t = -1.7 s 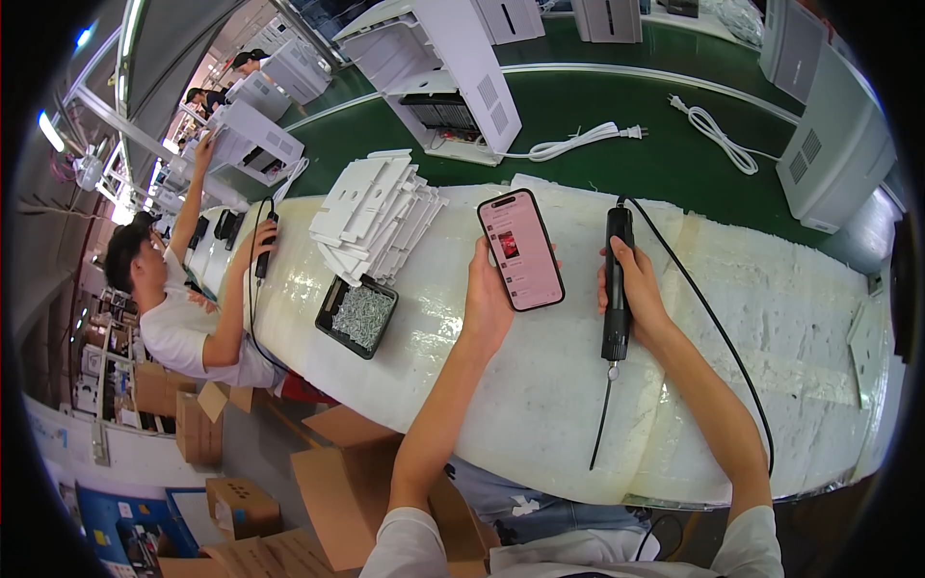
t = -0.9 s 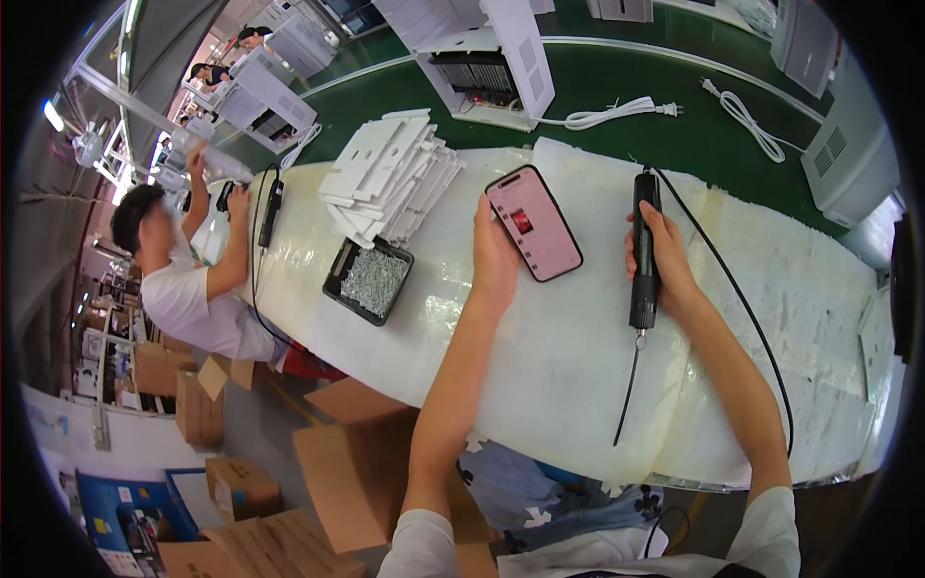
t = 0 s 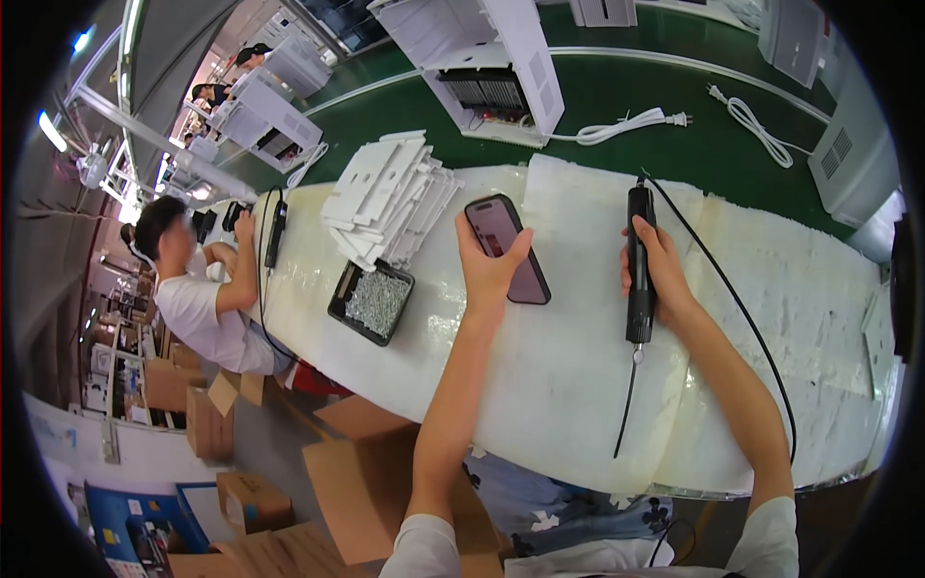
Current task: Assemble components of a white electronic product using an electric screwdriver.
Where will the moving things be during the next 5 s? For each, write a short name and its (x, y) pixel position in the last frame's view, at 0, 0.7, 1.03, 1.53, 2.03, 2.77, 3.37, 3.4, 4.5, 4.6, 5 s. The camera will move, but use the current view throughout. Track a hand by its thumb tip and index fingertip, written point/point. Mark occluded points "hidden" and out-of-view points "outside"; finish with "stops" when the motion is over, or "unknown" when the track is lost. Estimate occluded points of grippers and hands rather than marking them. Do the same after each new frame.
black smartphone: (507, 249) (472, 246) (473, 233) (467, 248) stops
black electric screwdriver: (640, 267) (636, 267) (639, 268) (625, 267) (619, 261) (604, 262) (609, 261) (609, 261) (625, 264) stops
left hand: (528, 232)/(490, 206) (501, 235)/(438, 193) (489, 236)/(458, 190) (534, 259)/(542, 224) (530, 259)/(539, 227) (540, 251)/(542, 221) (541, 258)/(546, 227) stops
right hand: (637, 215)/(627, 236) (633, 216)/(623, 236) (635, 220)/(627, 237) (618, 218)/(613, 233) (612, 214)/(606, 226) (601, 215)/(598, 227) (604, 212)/(599, 224) (603, 213)/(599, 225) (626, 218)/(622, 228) (627, 218)/(623, 226) (620, 229)/(626, 229)

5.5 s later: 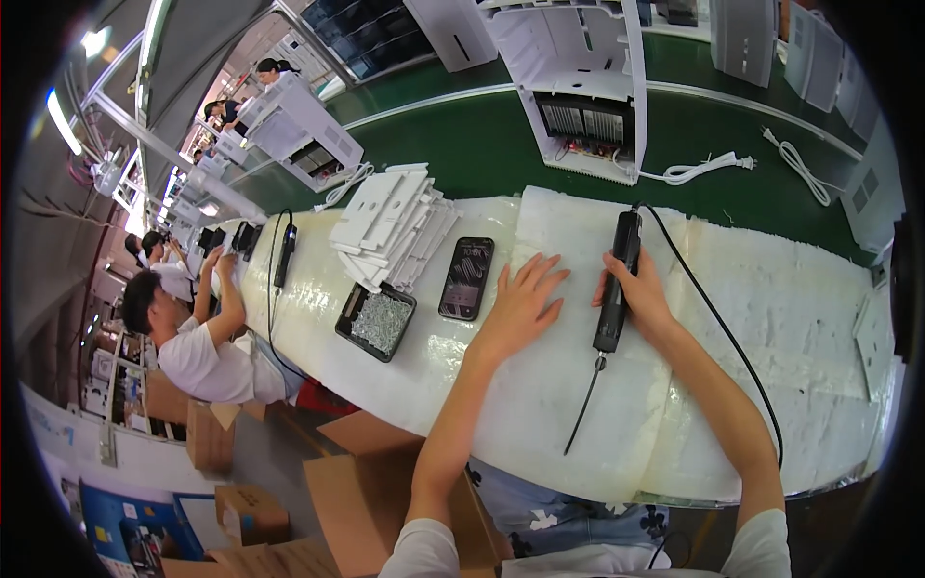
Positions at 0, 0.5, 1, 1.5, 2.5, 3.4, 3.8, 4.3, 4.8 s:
left hand: (558, 304)/(566, 273) (534, 273)/(541, 250) (459, 256)/(479, 240) (486, 253)/(500, 240) (491, 252)/(504, 243) (501, 256)/(512, 242) stops

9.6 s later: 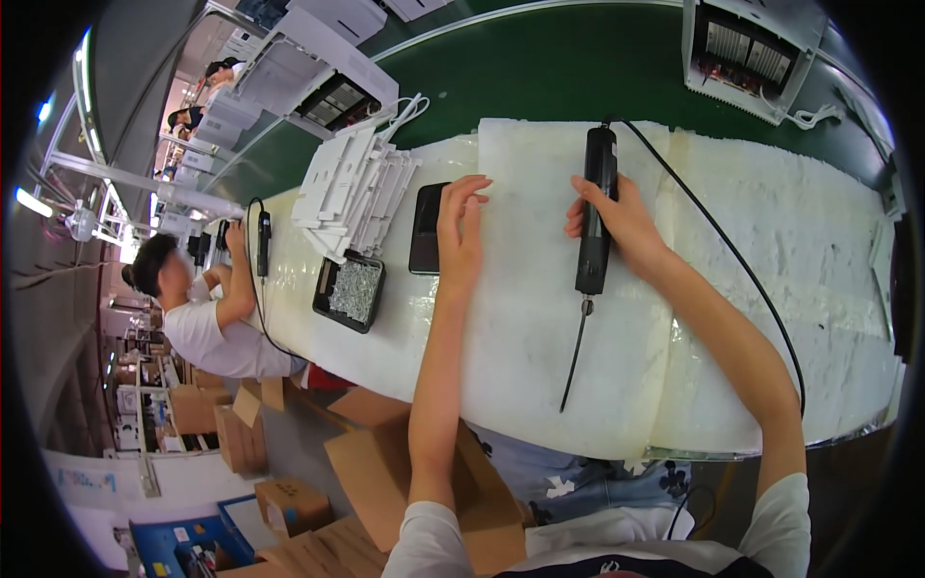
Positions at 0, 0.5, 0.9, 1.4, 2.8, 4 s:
black electric screwdriver: (597, 211) (596, 218) (594, 214) (594, 216) (686, 153) (689, 168)
left hand: (473, 197)/(488, 183) (488, 208)/(492, 191) (478, 213)/(479, 194) (470, 213)/(471, 201) (488, 221)/(489, 201) (469, 217)/(480, 202)
right hand: (574, 179)/(583, 190) (574, 185)/(583, 196) (572, 180)/(581, 191) (573, 183)/(582, 191) (681, 105)/(699, 110) (676, 140)/(695, 116)

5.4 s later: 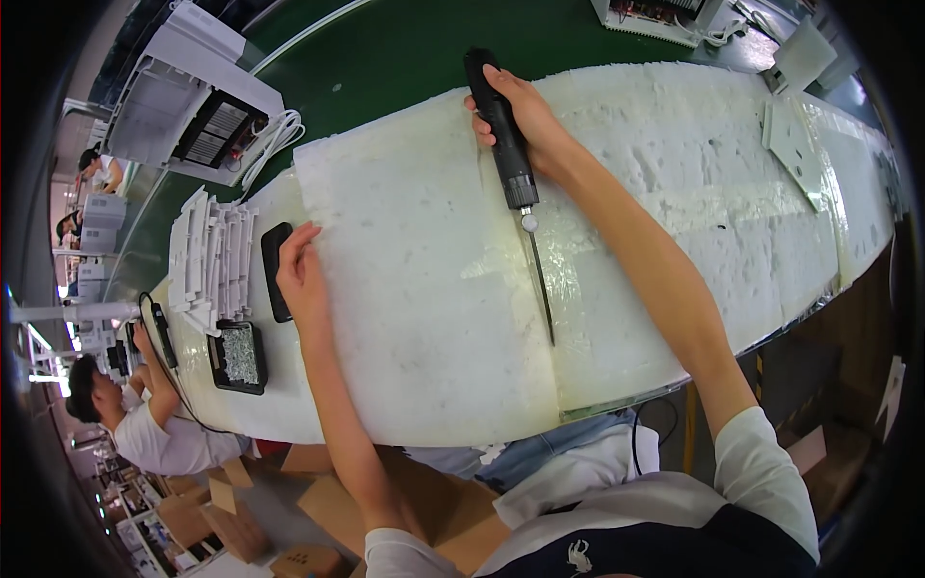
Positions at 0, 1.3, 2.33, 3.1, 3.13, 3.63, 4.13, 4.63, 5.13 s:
right hand: (489, 68)/(479, 85) (512, 68)/(468, 76) (520, 54)/(486, 65) (520, 44)/(493, 81) (517, 45)/(491, 82) (516, 48)/(487, 76) (462, 86)/(479, 89) (471, 101)/(486, 82) (462, 111)/(484, 82)

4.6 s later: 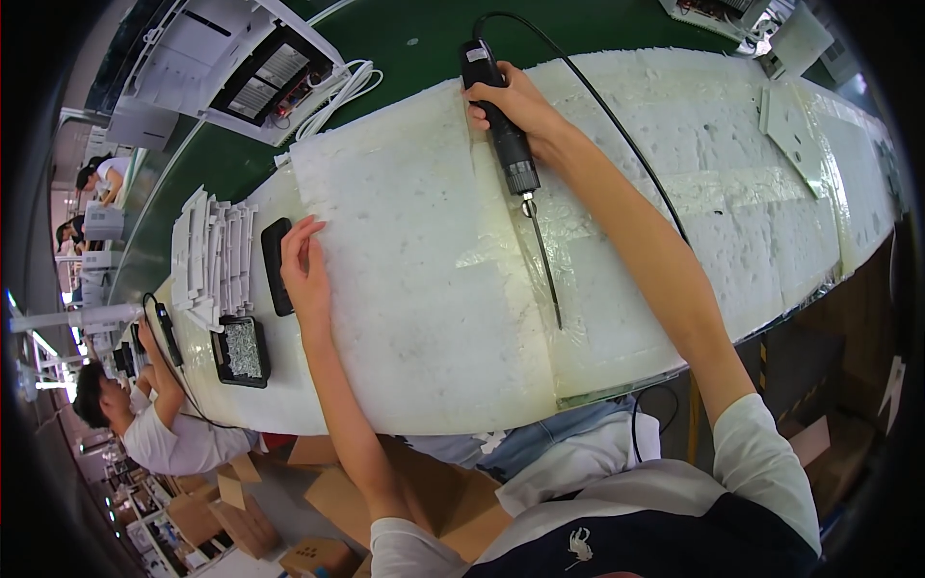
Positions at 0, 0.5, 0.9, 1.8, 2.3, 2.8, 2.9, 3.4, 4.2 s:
black electric screwdriver: (500, 118) (493, 120) (494, 118) (499, 113) (475, 130) (488, 118) (494, 116) (495, 112) (487, 115)
right hand: (461, 93)/(477, 73) (452, 102)/(475, 73) (455, 85)/(461, 88) (475, 61)/(456, 80) (442, 123)/(444, 59) (449, 101)/(471, 55) (453, 90)/(474, 60) (472, 47)/(463, 66) (456, 66)/(483, 67)

